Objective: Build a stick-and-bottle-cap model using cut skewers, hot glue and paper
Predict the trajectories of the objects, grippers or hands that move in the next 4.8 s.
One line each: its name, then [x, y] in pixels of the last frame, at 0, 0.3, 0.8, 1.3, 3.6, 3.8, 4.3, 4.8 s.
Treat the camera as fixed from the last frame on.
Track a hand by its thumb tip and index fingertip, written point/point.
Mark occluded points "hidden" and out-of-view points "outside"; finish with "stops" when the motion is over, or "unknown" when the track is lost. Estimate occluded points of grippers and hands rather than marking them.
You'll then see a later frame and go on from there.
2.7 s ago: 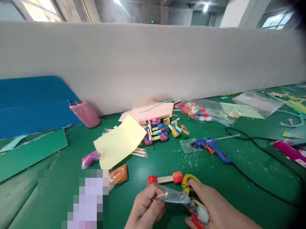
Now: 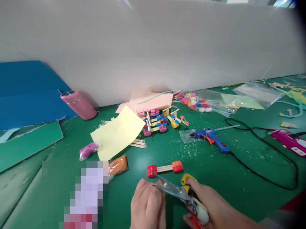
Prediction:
red and yellow handled scissors: [189, 200] [190, 199] [188, 192] [188, 189] [188, 194] [188, 195] [188, 197] [188, 193]
left hand: [160, 191]/[167, 200] [162, 188]/[166, 198] [160, 184]/[166, 188] [161, 182]/[165, 187] [157, 188]/[165, 186] [157, 187]/[165, 187] [157, 189]/[164, 188] [159, 184]/[163, 190]
right hand: [191, 218]/[183, 194] [192, 216]/[185, 196] [187, 210]/[184, 189] [187, 209]/[185, 185] [187, 220]/[179, 184] [189, 218]/[181, 188] [189, 215]/[183, 199] [188, 214]/[184, 189]

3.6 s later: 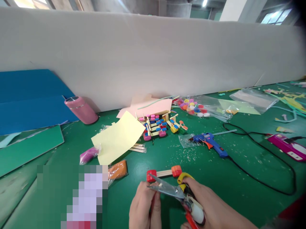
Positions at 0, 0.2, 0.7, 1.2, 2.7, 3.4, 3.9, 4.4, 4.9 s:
red and yellow handled scissors: [187, 199] [187, 200] [188, 202] [188, 197] [186, 193] [188, 198] [186, 193] [186, 189] [189, 191]
short wooden stick piece: [160, 186] [160, 185] [160, 185] [161, 183] hidden hidden hidden [158, 179] [159, 185]
left hand: [157, 192]/[164, 190] [157, 191]/[165, 191] [157, 193]/[163, 192] [159, 188]/[163, 194] [157, 185]/[164, 184] [156, 188]/[164, 190] [157, 185]/[162, 188] [157, 184]/[162, 186] [159, 188]/[162, 197]
right hand: [187, 225]/[179, 189] [188, 223]/[181, 192] [188, 220]/[182, 204] [187, 219]/[183, 194] [188, 211]/[184, 191] [192, 213]/[187, 198] [189, 211]/[185, 194] [186, 201]/[184, 186] [188, 205]/[187, 186]

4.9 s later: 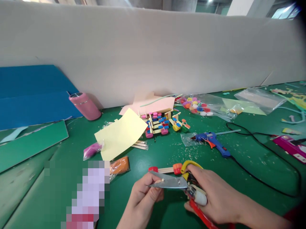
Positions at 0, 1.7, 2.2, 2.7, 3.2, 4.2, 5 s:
red and yellow handled scissors: [191, 189] [191, 200] [195, 191] [193, 191] [195, 194] [201, 188] [204, 172]
short wooden stick piece: [161, 181] hidden [160, 177] hidden hidden [163, 172] [159, 175]
left hand: [161, 184]/[164, 193] [167, 190]/[172, 195] [160, 182]/[165, 181] [159, 184]/[166, 185] [158, 187]/[165, 184] [162, 184]/[169, 189] [158, 177]/[163, 180]
right hand: [189, 202]/[188, 184] [178, 214]/[188, 223] [195, 212]/[196, 196] [191, 208]/[195, 193] [192, 213]/[199, 201] [194, 204]/[201, 191] [195, 176]/[200, 173]

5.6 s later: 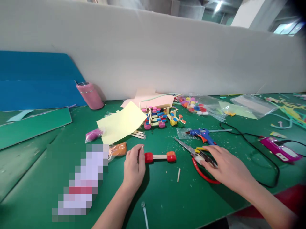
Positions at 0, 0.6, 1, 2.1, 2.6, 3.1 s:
short wooden stick piece: [142, 148] hidden hidden [132, 150] [164, 161] [164, 171]
long wooden chopstick: hidden hidden [132, 133] [165, 129] [185, 147] [185, 150]
long wooden chopstick: hidden hidden [132, 133] [165, 130] [185, 147] [185, 151]
clear printed chopstick wrapper: hidden hidden [132, 133] [164, 129] [183, 148] [178, 156]
left hand: [143, 151]/[144, 148] [140, 152]/[143, 148] [141, 153]/[143, 149] [137, 149]/[138, 147] [170, 159]/[172, 159] [170, 163]/[174, 168]
right hand: [202, 159]/[202, 149] [133, 143]/[133, 137] [132, 132]/[132, 128] [182, 129]/[181, 134] [198, 137]/[197, 141] [181, 152]/[181, 154]

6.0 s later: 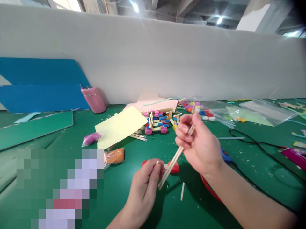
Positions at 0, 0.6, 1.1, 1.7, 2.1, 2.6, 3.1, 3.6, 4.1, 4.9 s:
short wooden stick piece: [158, 163] [141, 159] [127, 156] [162, 162] [160, 171] [166, 176] [167, 177] [168, 181] stops
long wooden chopstick: [177, 153] [150, 135] [139, 128] [186, 140] [186, 148] [176, 156] stops
long wooden chopstick: [179, 155] [163, 138] [146, 146] [144, 149] stops
left hand: [159, 168]/[166, 172] [143, 156]/[146, 165] [133, 156]/[136, 157] [164, 166]/[168, 169] [165, 163]/[172, 166] [171, 170]/[176, 173] [173, 171]/[175, 176] [173, 172]/[176, 178] [173, 174]/[175, 178] [173, 173]/[174, 179]
right hand: [198, 107]/[186, 119] [163, 135]/[161, 144] [149, 143]/[146, 146] [175, 148]/[170, 154] [181, 150]/[179, 159] [172, 157]/[170, 163] [171, 157]/[171, 164] [169, 164]/[172, 169] [169, 163]/[171, 169] [169, 166]/[170, 170]

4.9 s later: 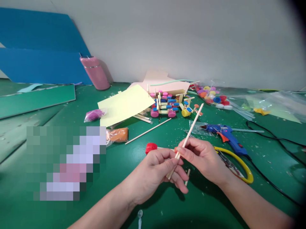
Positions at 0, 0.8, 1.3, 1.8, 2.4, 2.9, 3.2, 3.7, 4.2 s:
short wooden stick piece: [173, 165] hidden hidden hidden [168, 152] [168, 152] [168, 152] [177, 165] [176, 166]
long wooden chopstick: [186, 141] [193, 131] [207, 139] [196, 138] [165, 129] [166, 129] [166, 130] [182, 136] [182, 137]
left hand: [182, 158]/[182, 165] [177, 158]/[182, 167] [170, 159]/[176, 150] [188, 166]/[189, 180] [173, 148]/[179, 153] [175, 148]/[183, 152] [174, 147]/[182, 152] [185, 159]/[193, 168] [184, 157]/[190, 162]
right hand: [177, 151]/[178, 155] [180, 152]/[177, 155] [177, 148]/[181, 161] [182, 159]/[184, 164] [175, 167]/[173, 142] [170, 166]/[167, 147] [169, 169]/[169, 145] [178, 149]/[179, 156] [177, 151]/[182, 160]

